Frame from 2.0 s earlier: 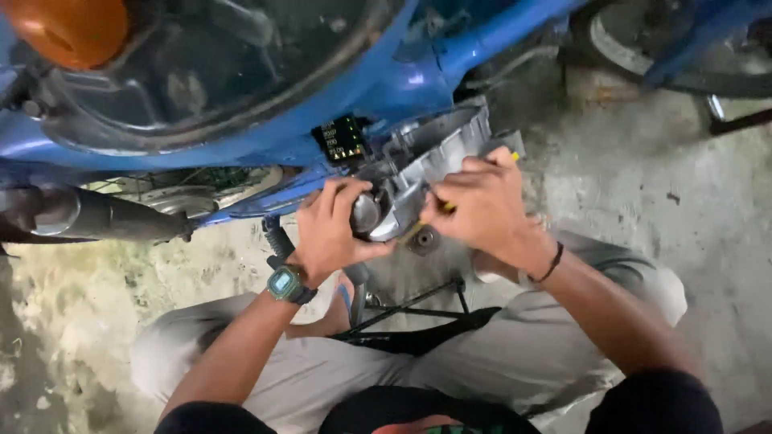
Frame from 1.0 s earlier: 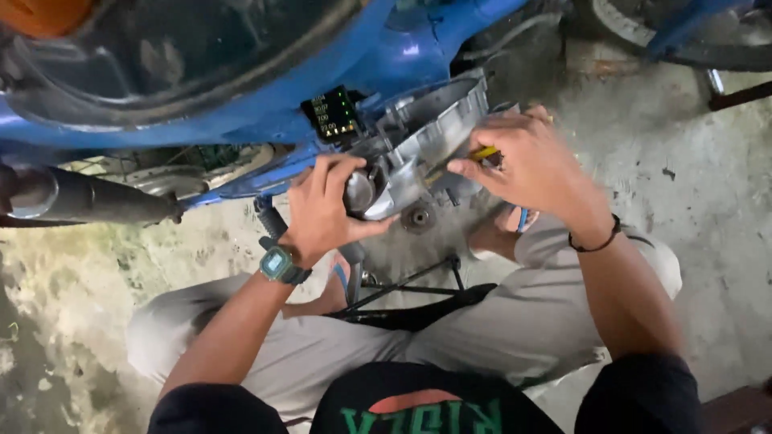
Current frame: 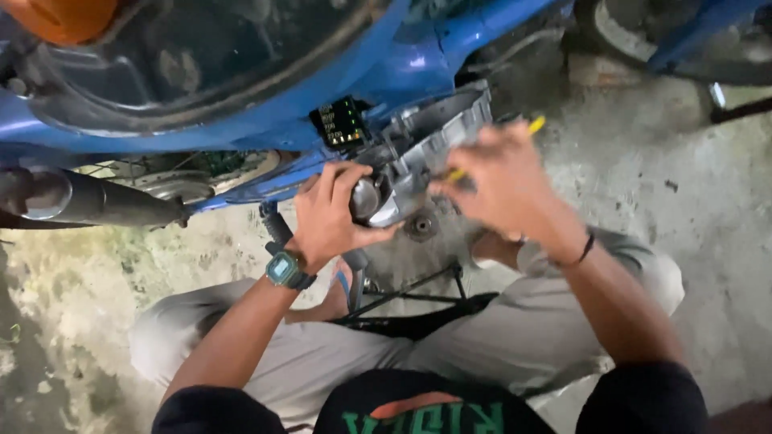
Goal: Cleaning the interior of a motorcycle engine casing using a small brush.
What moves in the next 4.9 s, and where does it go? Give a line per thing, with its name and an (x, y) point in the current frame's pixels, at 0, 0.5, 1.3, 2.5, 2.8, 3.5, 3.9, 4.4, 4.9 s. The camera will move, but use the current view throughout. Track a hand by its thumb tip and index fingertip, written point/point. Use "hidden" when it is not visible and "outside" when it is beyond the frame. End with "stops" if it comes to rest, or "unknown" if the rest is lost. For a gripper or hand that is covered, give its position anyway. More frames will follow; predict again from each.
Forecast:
small yellow-handled brush: (475, 163) (477, 150) (463, 170) (471, 168) (476, 158) (476, 161) (452, 184) (460, 180) (462, 176)
right hand: (433, 190)/(457, 171) (435, 180)/(459, 161) (415, 202)/(437, 187) (422, 192)/(446, 187) (422, 198)/(445, 185) (422, 198)/(452, 171) (392, 223)/(427, 201) (406, 210)/(433, 195) (413, 209)/(436, 195)

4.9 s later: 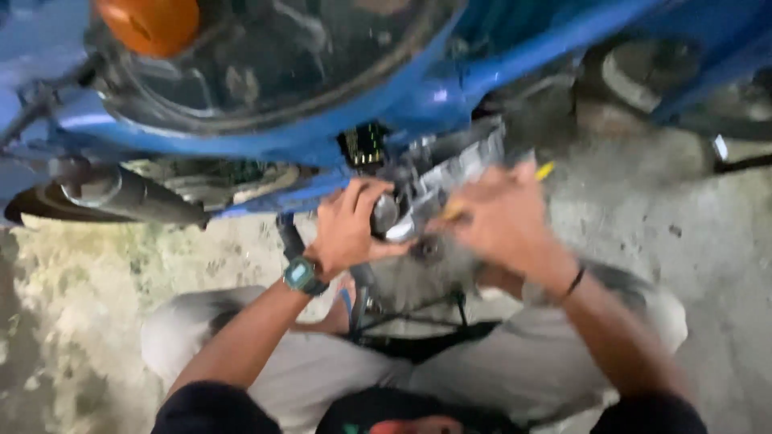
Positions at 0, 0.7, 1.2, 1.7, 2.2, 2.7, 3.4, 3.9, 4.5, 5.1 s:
small yellow-handled brush: (482, 200) (484, 204) (491, 196) (492, 192) (492, 195) (498, 192) (490, 190) (497, 184) (491, 181) (491, 175)
right hand: (433, 228)/(456, 216) (430, 232)/(454, 216) (436, 219)/(464, 206) (439, 211)/(469, 199) (434, 219)/(470, 204) (442, 218)/(474, 203) (428, 210)/(461, 199) (434, 206)/(466, 191) (434, 209)/(461, 191) (436, 206)/(467, 185)

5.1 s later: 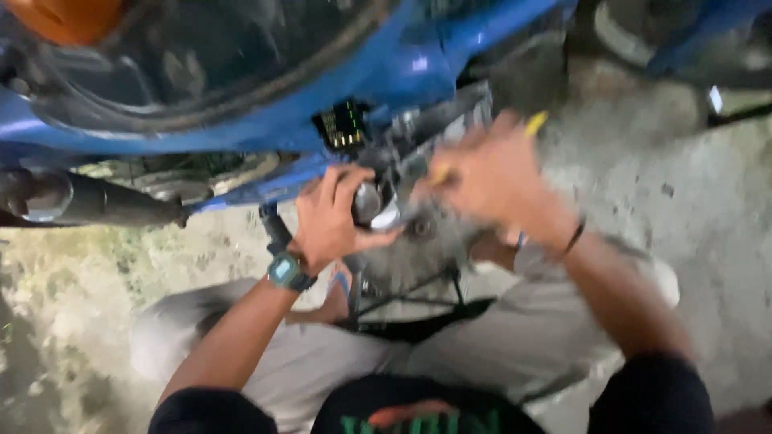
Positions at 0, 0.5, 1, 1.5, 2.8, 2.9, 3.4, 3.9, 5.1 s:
small yellow-handled brush: (470, 158) (502, 143) (481, 175) (480, 152) (477, 140) (479, 147) (437, 171) (427, 159) (422, 160)
right hand: (416, 194)/(447, 170) (464, 155)/(476, 149) (438, 177)/(444, 171) (431, 170)/(447, 169) (431, 166)/(448, 161) (428, 162)/(445, 161) (432, 166)/(430, 164) (425, 165)/(427, 169) (423, 158)/(426, 171)

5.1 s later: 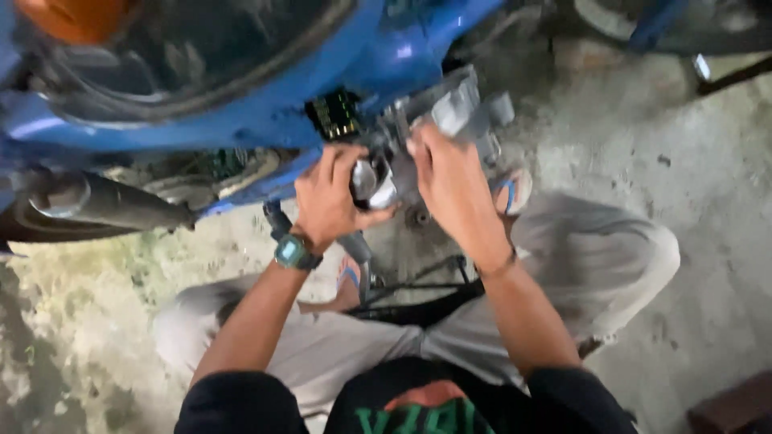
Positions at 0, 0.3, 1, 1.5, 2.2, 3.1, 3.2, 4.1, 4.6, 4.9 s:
small yellow-handled brush: (411, 140) (418, 144) (417, 138) (426, 143) (417, 129) (506, 205) (498, 202) (396, 147) (392, 134) (393, 138)
left hand: (398, 211)/(365, 148) (397, 200)/(364, 149) (398, 205)/(365, 148) (399, 199)/(366, 148) (401, 203)/(367, 148) (400, 195)/(370, 149) (401, 196)/(372, 147) (402, 199)/(368, 148) stops
right hand: (412, 137)/(417, 151) (418, 143)/(417, 154) (414, 138)/(422, 153) (423, 144)/(419, 157) (412, 130)/(421, 145) (486, 193)/(490, 198) (471, 187)/(477, 190) (401, 157)/(400, 154) (391, 151)/(396, 144) (394, 149)/(404, 156)

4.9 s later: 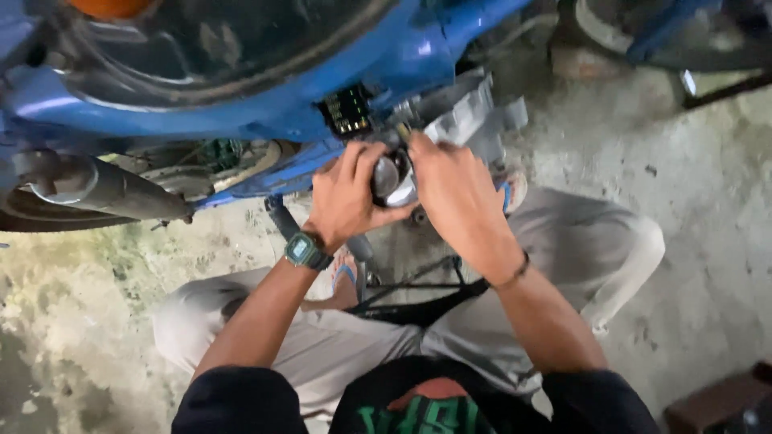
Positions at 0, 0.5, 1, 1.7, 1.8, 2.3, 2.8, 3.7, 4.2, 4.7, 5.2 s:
small yellow-handled brush: (410, 139) (405, 131) (427, 151) (447, 170) (458, 168) (475, 187) (469, 195) (459, 180) (461, 170) (461, 190) (449, 158)
left hand: (416, 203)/(386, 148) (416, 201)/(385, 149) (415, 199)/(388, 148) (409, 193)/(378, 143) (407, 194)/(377, 145) (405, 198)/(376, 143) (405, 197)/(380, 149) (404, 192)/(380, 143) stops
right hand: (412, 150)/(420, 157) (410, 154)/(411, 145) (432, 161)/(429, 161) (448, 174)/(453, 186) (454, 164)/(463, 174) (457, 172)/(461, 177) (450, 178)/(454, 187) (442, 170)/(454, 184) (437, 155)/(446, 168) (440, 175)/(450, 191) (433, 143)/(442, 159)

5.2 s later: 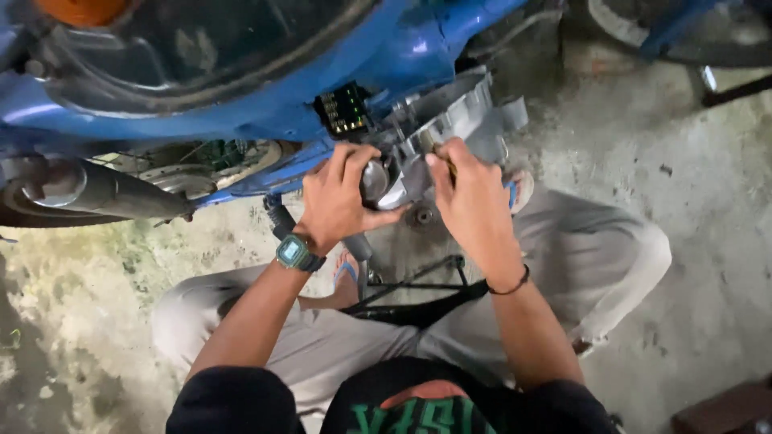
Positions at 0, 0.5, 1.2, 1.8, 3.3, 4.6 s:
small yellow-handled brush: (449, 168) (449, 170) (447, 187) (458, 186) (477, 192) (484, 182)
right hand: (432, 153)/(442, 168) (430, 158)/(443, 171) (437, 176)/(447, 192) (443, 174)/(453, 194) (454, 185)/(463, 185) (458, 159)/(459, 169)

